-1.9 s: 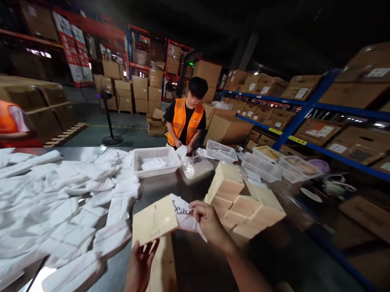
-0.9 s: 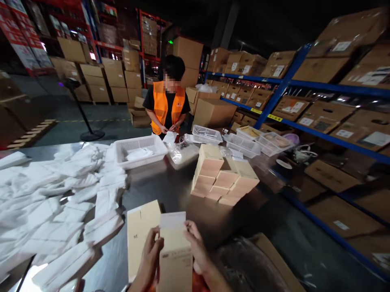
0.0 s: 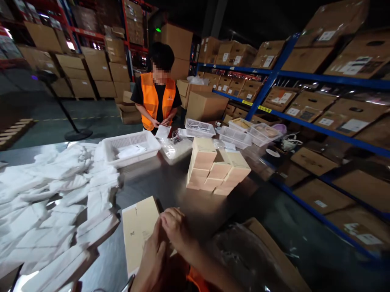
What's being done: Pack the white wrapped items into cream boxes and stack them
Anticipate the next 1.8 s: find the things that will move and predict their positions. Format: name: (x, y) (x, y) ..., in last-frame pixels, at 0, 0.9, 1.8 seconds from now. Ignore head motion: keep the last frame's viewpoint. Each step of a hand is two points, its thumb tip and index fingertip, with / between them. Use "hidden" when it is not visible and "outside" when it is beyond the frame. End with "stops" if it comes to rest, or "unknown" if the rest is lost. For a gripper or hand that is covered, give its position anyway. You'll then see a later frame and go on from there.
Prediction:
cream cardboard box: (169, 246) (175, 261) (169, 266)
left hand: (167, 238)/(166, 217) (166, 240)/(172, 240) (165, 249)/(171, 242)
right hand: (165, 215)/(160, 224) (209, 221)/(209, 216) (176, 248)/(171, 238)

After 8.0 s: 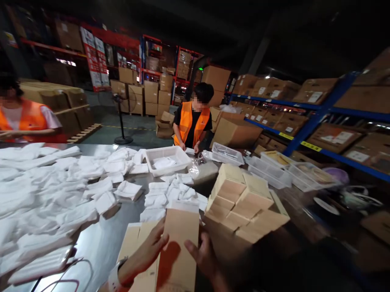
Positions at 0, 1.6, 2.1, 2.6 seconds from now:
cream cardboard box: (179, 247) hidden outside outside
right hand: (187, 234)/(188, 223) (249, 263)/(235, 256) unknown

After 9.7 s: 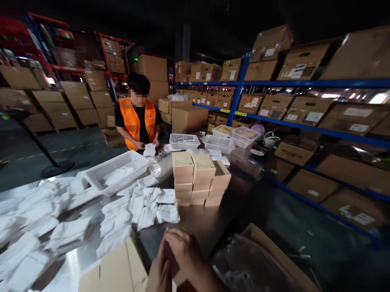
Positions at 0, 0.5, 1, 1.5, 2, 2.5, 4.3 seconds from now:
cream cardboard box: (174, 264) (180, 264) (180, 274) (176, 290) outside (175, 289) hidden
left hand: (169, 253)/(172, 238) (164, 251)/(168, 238) (174, 251)/(173, 240) (166, 281)/(168, 261) (165, 276)/(167, 268) (165, 273)/(166, 270) (192, 177)/(173, 163)
right hand: (171, 236)/(163, 243) (203, 219)/(202, 224) unknown

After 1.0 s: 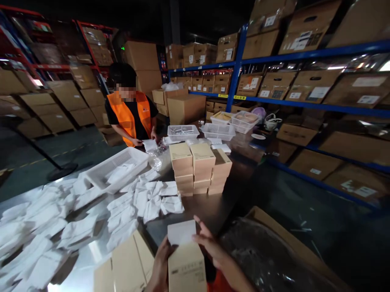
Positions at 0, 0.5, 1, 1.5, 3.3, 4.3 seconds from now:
cream cardboard box: (186, 264) (182, 280) (182, 282) (181, 279) hidden (220, 152)
left hand: (178, 242)/(177, 232) (172, 273)/(173, 253) (171, 267)/(173, 259) (171, 264)/(172, 261) (192, 168)/(170, 156) (171, 174)/(158, 166)

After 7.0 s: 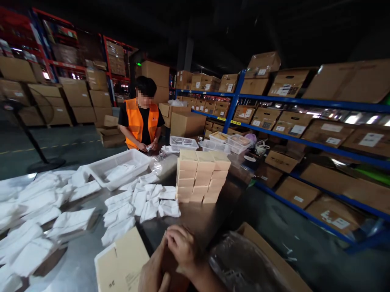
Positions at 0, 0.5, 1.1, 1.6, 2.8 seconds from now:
cream cardboard box: (172, 269) (159, 256) (170, 278) (169, 286) outside
left hand: (165, 266)/(167, 237) (142, 239)/(135, 219) (157, 246)/(160, 238) (163, 258)/(155, 234) (161, 266)/(166, 261)

